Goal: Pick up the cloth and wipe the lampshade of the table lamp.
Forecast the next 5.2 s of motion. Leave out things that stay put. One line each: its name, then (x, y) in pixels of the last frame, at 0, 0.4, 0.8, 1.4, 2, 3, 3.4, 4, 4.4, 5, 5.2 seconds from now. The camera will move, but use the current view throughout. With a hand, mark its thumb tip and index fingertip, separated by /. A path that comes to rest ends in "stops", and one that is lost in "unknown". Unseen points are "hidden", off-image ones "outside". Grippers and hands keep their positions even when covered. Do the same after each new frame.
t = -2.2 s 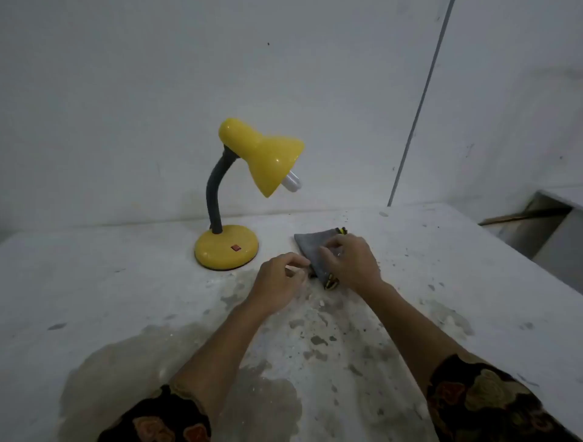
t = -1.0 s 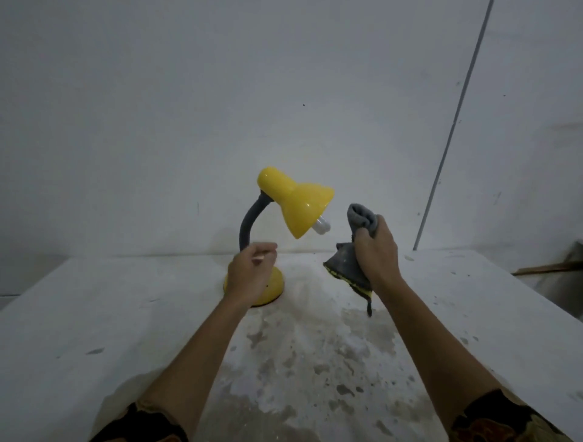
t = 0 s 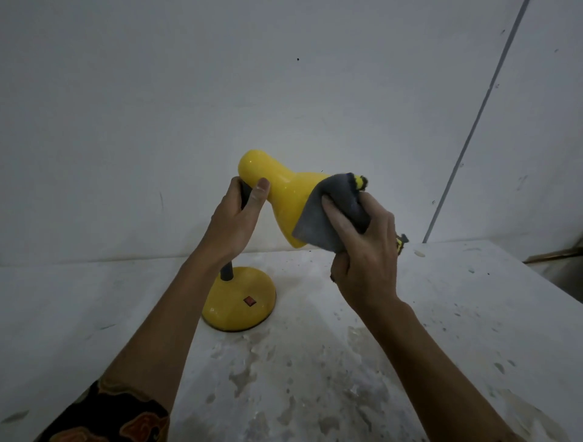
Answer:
grey and yellow cloth: (330, 214) (323, 223) (337, 204) (329, 203) (310, 223) (324, 188) (283, 216) (326, 175) (342, 244) (351, 173) (350, 170)
left hand: (264, 179)/(264, 188) (265, 180)/(262, 195) (267, 180)/(264, 193) (267, 180)/(264, 195) (266, 179)/(261, 199) (268, 181)/(265, 198) (253, 190)/(262, 184) stops
right hand: (350, 229)/(334, 194) (337, 230)/(319, 205) (348, 220)/(342, 184) (349, 221)/(333, 181) (325, 238)/(307, 200) (318, 201)/(319, 183) (290, 237)/(282, 228) (321, 184)/(322, 174) (286, 223)/(279, 228) (353, 186)/(348, 185) (350, 174)/(344, 174)

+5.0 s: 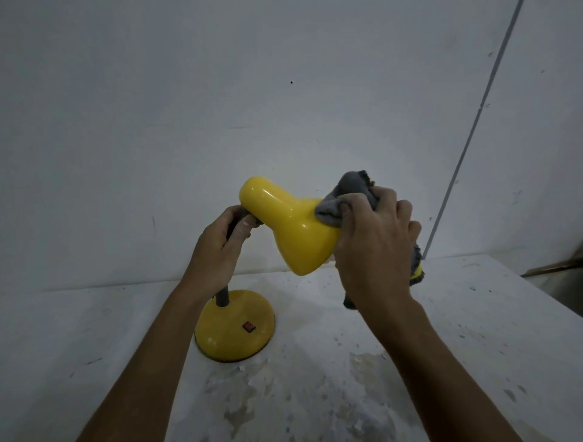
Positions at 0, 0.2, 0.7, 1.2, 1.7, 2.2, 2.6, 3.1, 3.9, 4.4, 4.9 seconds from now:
grey and yellow cloth: (348, 196) (346, 194) (302, 194) (354, 200) (287, 186) (255, 200) (294, 211) (251, 166) (254, 163) (250, 196) (343, 256)
yellow table lamp: (291, 223) (289, 220) (272, 211) (289, 220) (257, 206) (290, 200) (269, 207) (328, 215) (334, 219) (302, 200) (290, 207)
left hand: (249, 217)/(260, 213) (248, 216)/(258, 211) (244, 213)/(254, 210) (244, 214)/(254, 209) (246, 214)/(255, 209) (246, 215)/(255, 217) (241, 213)/(253, 203) (259, 225)/(256, 232) (242, 227)/(252, 233) (243, 223)/(252, 223) (242, 223)/(251, 214)
right hand: (351, 210)/(346, 208) (347, 197)/(341, 197) (298, 206)/(301, 204) (357, 204)/(356, 201) (281, 209)/(284, 207) (265, 227)/(254, 207) (303, 244)/(298, 220) (251, 193)/(246, 183) (257, 177)/(258, 170) (271, 224)/(252, 215) (289, 248)/(288, 250)

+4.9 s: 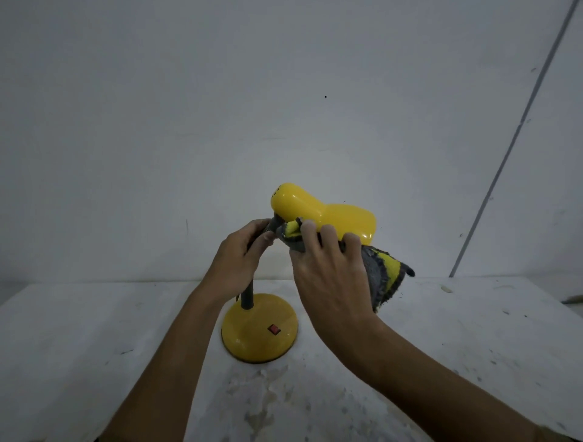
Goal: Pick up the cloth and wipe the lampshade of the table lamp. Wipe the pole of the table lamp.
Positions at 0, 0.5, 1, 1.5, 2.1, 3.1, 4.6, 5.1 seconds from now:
grey and yellow cloth: (372, 269) (379, 268) (352, 215) (333, 275) (390, 219) (328, 263) (306, 279) (292, 275)
yellow table lamp: (319, 217) (317, 209) (313, 223) (316, 218) (318, 225) (259, 248) (212, 254) (203, 248)
left hand: (271, 230)/(281, 222) (268, 230)/(278, 222) (268, 230)/(279, 222) (264, 230)/(275, 221) (265, 230)/(277, 222) (219, 250)/(225, 239) (185, 305)/(201, 309) (198, 280)/(202, 274)
right hand: (319, 257)/(315, 259) (324, 262)/(313, 262) (355, 226)/(342, 205) (330, 276)/(320, 279) (390, 233)/(380, 206) (322, 271)/(316, 241) (303, 280)/(297, 252) (291, 275)/(278, 250)

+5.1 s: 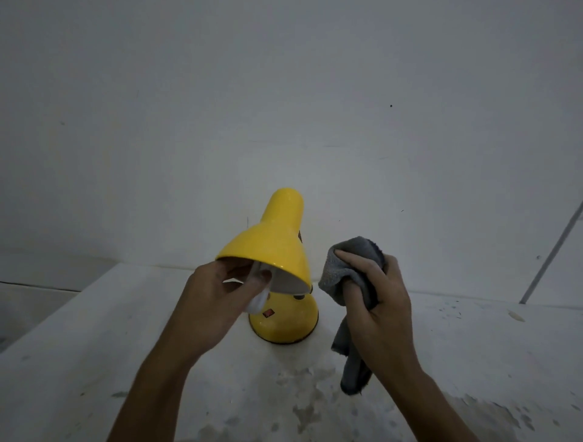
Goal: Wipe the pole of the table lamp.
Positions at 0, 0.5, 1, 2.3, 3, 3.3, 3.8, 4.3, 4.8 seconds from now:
grey and yellow cloth: (352, 278) (321, 216) (273, 188) (278, 209) (245, 216) (251, 200) (233, 240) (269, 200) (261, 247)
yellow table lamp: (271, 244) (244, 236) (239, 239) (236, 238) (225, 244) (233, 237) (204, 233) (232, 236) (224, 231)
left hand: (268, 272)/(268, 268) (220, 255)/(237, 267) (235, 265)/(229, 269) (235, 263)/(228, 266) (232, 261)/(228, 266) (234, 257)/(231, 262) (227, 263)/(222, 271) (233, 255)/(230, 262) (228, 257)/(229, 265)
right hand: (350, 278)/(339, 252) (325, 203)/(312, 183) (279, 184)/(258, 174) (290, 214)/(268, 202) (263, 228)/(227, 211) (265, 218)/(239, 198) (242, 246)/(214, 229) (281, 221)/(255, 185) (273, 252)/(245, 231)

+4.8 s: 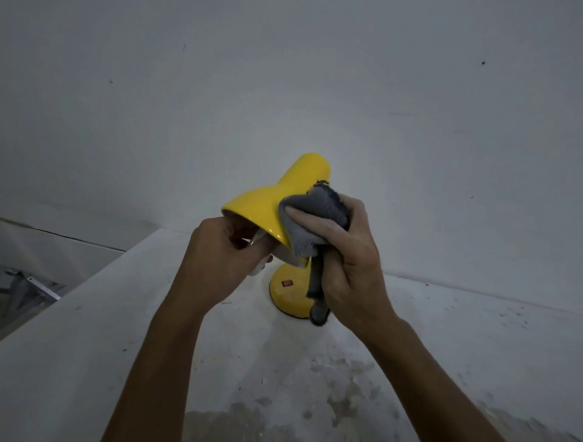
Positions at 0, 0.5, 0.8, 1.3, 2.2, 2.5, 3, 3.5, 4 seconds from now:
grey and yellow cloth: (312, 226) (306, 280) (320, 276) (352, 224) (303, 292) (311, 272) (308, 265) (331, 208) (325, 222)
yellow table lamp: (271, 205) (281, 211) (282, 212) (282, 211) (288, 208) (275, 204) (277, 211) stops
left hand: (274, 234)/(275, 243) (275, 237)/(268, 251) (280, 238)/(273, 254) (279, 239)/(276, 250) (293, 233)/(285, 250) (281, 235)/(278, 254) (278, 236)/(272, 258) (282, 236)/(275, 248) (282, 241)/(272, 248)
right hand: (325, 233)/(295, 207) (318, 252)/(308, 220) (323, 242)/(303, 240) (366, 188)/(355, 172) (319, 250)/(300, 241) (320, 242)/(304, 217) (318, 247)/(307, 223) (335, 210)/(327, 190) (337, 222)/(331, 193)

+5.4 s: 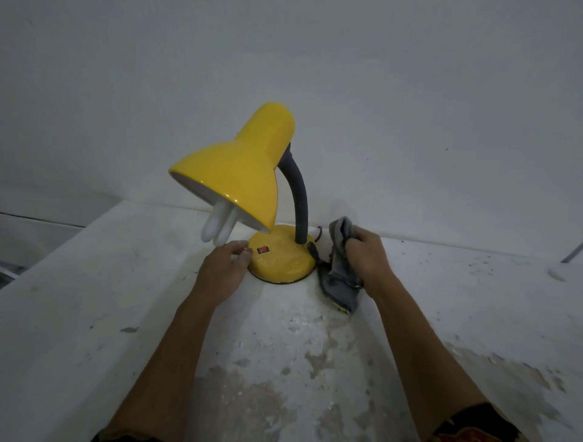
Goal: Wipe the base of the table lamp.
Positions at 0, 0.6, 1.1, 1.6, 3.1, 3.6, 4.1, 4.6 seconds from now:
grey and yellow cloth: (339, 269) (332, 274) (311, 247) (328, 253) (333, 255) (320, 284) (329, 269) (313, 285)
yellow table lamp: (243, 173) (250, 174) (249, 174) (250, 174) (252, 174) (259, 175) (268, 180) (269, 181)
left hand: (249, 250)/(247, 243) (252, 256)/(247, 249) (255, 254)/(257, 244) (256, 253)/(248, 239) (258, 253)/(249, 242) (261, 260)/(253, 253) (265, 269)/(259, 252) (271, 279)/(262, 251)
right hand: (351, 248)/(335, 241) (337, 259)/(314, 245) (314, 260)/(300, 244) (334, 253)/(323, 240) (335, 254)/(318, 240) (322, 269)/(319, 259) (329, 250)/(323, 256) (321, 269)/(313, 261)

